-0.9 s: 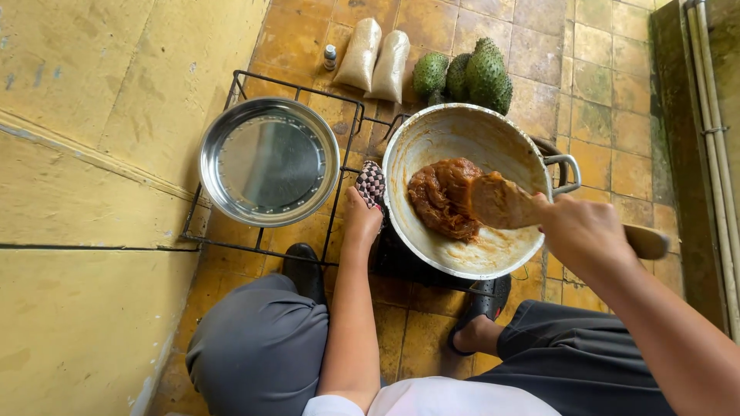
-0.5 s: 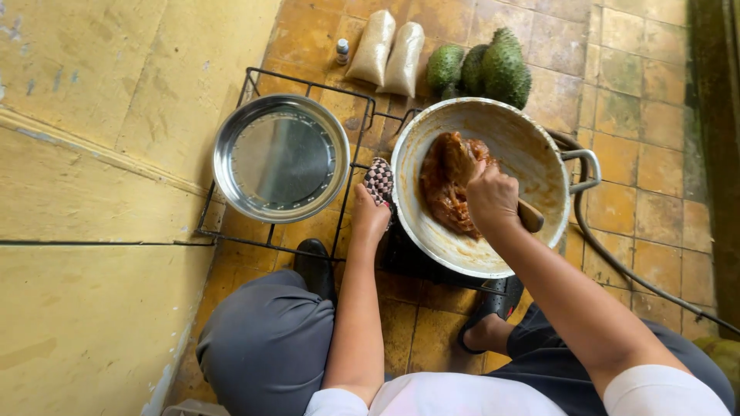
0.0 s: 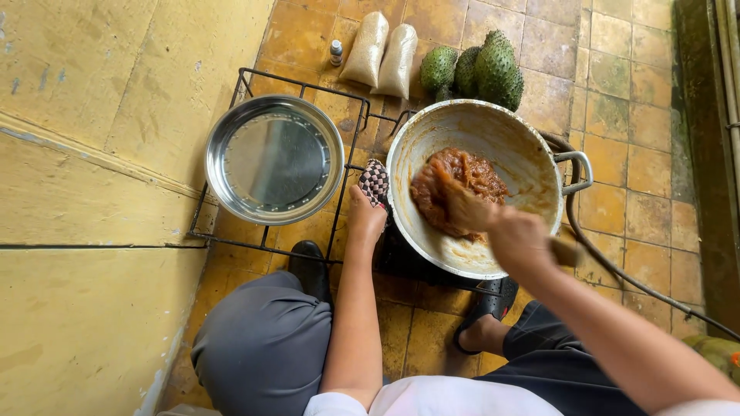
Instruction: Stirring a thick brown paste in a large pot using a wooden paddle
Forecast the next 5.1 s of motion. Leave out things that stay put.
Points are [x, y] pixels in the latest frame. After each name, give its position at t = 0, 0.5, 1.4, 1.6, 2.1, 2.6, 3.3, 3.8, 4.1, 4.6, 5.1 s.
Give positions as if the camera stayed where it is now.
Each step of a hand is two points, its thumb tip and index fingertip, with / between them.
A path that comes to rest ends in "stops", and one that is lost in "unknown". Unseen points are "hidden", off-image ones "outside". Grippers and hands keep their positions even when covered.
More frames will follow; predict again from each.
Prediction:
wooden paddle: [499, 222] [577, 230] [522, 213] [521, 206] [512, 184] [582, 190] [559, 208] [528, 221] [526, 218] [566, 231] [524, 217]
right hand: [503, 229]/[499, 215] [581, 238]/[567, 224] [519, 216]/[519, 213] [517, 209]/[519, 203] [505, 185]/[509, 181] [587, 192]/[565, 180] [557, 204]/[554, 201] [531, 240]/[525, 214] [517, 225]/[521, 215] [571, 225]/[575, 225] [519, 223]/[523, 203]

